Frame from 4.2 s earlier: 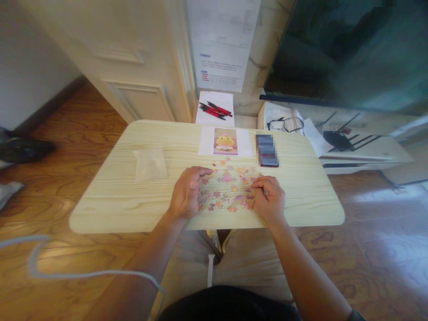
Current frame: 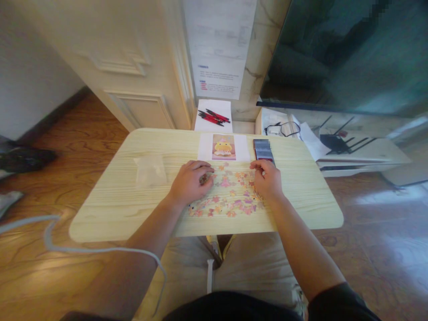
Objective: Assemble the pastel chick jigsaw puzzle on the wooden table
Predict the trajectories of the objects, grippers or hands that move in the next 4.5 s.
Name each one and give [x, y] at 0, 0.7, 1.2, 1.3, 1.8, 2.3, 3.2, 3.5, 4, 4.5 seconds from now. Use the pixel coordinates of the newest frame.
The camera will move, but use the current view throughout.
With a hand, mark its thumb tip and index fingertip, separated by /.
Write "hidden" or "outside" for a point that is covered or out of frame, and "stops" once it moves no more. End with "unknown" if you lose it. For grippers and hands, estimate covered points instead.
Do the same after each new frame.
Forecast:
left hand: [212, 178]/[215, 172] [212, 177]/[214, 173] [213, 177]/[214, 175] [213, 177]/[214, 175] [209, 184]/[211, 179] [209, 182]/[210, 178] [210, 183]/[210, 180] stops
right hand: [260, 171]/[251, 168] [267, 168]/[258, 165] [269, 170]/[259, 167] [271, 171]/[261, 167] [266, 180]/[257, 175] [267, 185]/[266, 185] [259, 192]/[254, 191] [258, 191]/[253, 190] [254, 189]/[245, 185] [250, 189]/[241, 181]

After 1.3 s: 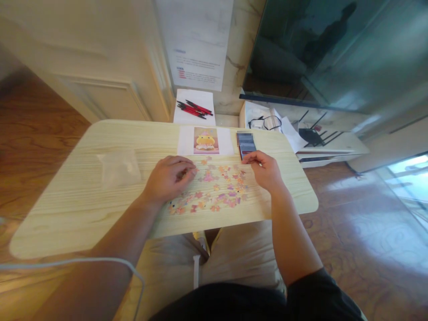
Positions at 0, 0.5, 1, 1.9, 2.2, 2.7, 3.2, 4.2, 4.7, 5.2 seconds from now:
mauve puzzle piece: [244, 162] [244, 169] hidden hidden hidden hidden hidden hidden hidden [246, 180]
pink puzzle piece: hidden hidden hidden hidden hidden hidden hidden [220, 171] [220, 177] [214, 184]
left hand: [194, 173]/[196, 171] [189, 180]/[192, 175] [189, 178]/[191, 175] [190, 179]/[191, 176] stops
right hand: [253, 164]/[244, 161] [248, 174]/[240, 169] [250, 178]/[249, 178] [242, 185]/[237, 185] [241, 185]/[237, 184] [237, 183]/[228, 179] [233, 183]/[224, 175] [221, 169]/[220, 168] [222, 176]/[220, 174] [216, 184]/[213, 184]

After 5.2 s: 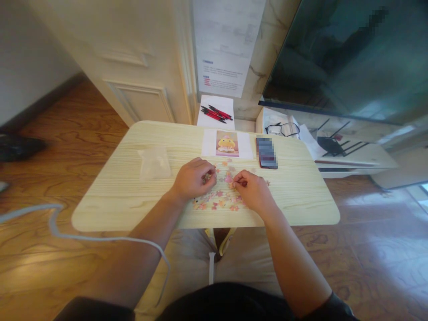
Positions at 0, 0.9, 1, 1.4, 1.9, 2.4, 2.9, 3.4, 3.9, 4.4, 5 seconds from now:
left hand: [213, 177]/[214, 177] [213, 177]/[214, 177] [213, 177]/[214, 177] [216, 184]/[229, 178] [217, 186]/[231, 179] [216, 187]/[231, 179] [214, 173]/[223, 169] [192, 153]/[207, 161] stops
right hand: [236, 184]/[234, 184] [242, 183]/[234, 182] [239, 184]/[234, 184] [234, 185]/[231, 184] [235, 186]/[231, 185] [232, 187]/[227, 185] [239, 185]/[234, 183] [233, 163]/[229, 163] [237, 165]/[228, 163] [233, 168]/[224, 163] [222, 174]/[211, 169]

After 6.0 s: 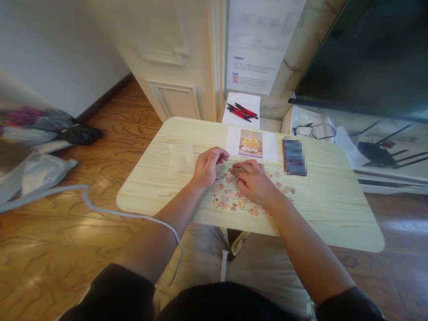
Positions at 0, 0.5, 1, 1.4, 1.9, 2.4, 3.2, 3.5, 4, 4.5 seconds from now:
pale yellow puzzle piece: hidden hidden hidden hidden hidden hidden [253, 194] [258, 183] [241, 178] [244, 186]
left hand: [217, 149]/[229, 158] [225, 158]/[228, 159] [231, 170]/[233, 166] [233, 168]/[233, 167] [233, 169]/[234, 168] [233, 169]/[233, 168] [231, 161]/[232, 161] [238, 173]/[238, 171] [240, 184]/[243, 178] [243, 188]/[243, 187]
right hand: [238, 180]/[229, 173] [243, 175]/[233, 172] [253, 171]/[241, 170] [256, 169]/[245, 169] [252, 189]/[243, 190] [244, 205]/[238, 200] [260, 197]/[255, 197] [267, 187]/[258, 185] [246, 182]/[241, 181] [255, 208]/[246, 203]

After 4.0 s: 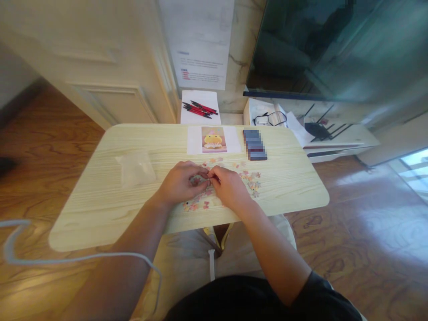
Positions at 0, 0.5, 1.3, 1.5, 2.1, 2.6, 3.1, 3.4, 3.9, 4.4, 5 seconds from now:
yellow puzzle piece with black eye: [187, 204] hidden hidden hidden hidden hidden hidden hidden [183, 206] [180, 216] [209, 208]
pale yellow puzzle piece: [208, 177] [212, 183] [225, 187] [228, 188] [227, 188] [226, 190] [223, 191] hidden hidden hidden hidden
left hand: [207, 183]/[210, 176] [211, 186]/[211, 185] [224, 190]/[224, 190] [227, 191]/[227, 193] [222, 201]/[226, 197] [217, 204]/[225, 198] [205, 199]/[213, 194] [189, 200]/[195, 193] [184, 211]/[185, 197] [178, 205]/[184, 195] [183, 201]/[182, 199]
right hand: [213, 179]/[208, 179] [225, 201]/[217, 199] [244, 184]/[240, 181] [239, 185]/[235, 184] [235, 186]/[233, 185] [231, 188]/[229, 186] [235, 184]/[232, 184] [214, 196]/[211, 195] [187, 207]/[185, 199] [187, 221]/[182, 222] [212, 213]/[212, 208]

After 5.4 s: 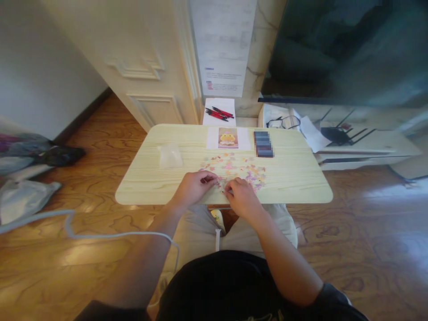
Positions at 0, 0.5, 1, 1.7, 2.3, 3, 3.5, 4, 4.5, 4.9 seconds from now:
yellow puzzle piece with black eye: [223, 189] [239, 186] [236, 184] stops
left hand: [217, 181]/[218, 180] [227, 182]/[228, 182] [231, 185]/[230, 185] [199, 177]/[203, 191] [225, 189]/[228, 185] [229, 190]/[232, 187] [233, 193]/[236, 187] [229, 190]/[234, 184] [229, 191]/[233, 188] [227, 191]/[233, 189]
right hand: [228, 192]/[227, 192] [244, 187]/[242, 187] [251, 181]/[248, 180] [262, 179]/[260, 177] [250, 187]/[246, 187] [265, 181]/[258, 178] [251, 187]/[246, 181] [244, 190]/[240, 186] [243, 185]/[235, 186] [239, 186]/[236, 186]

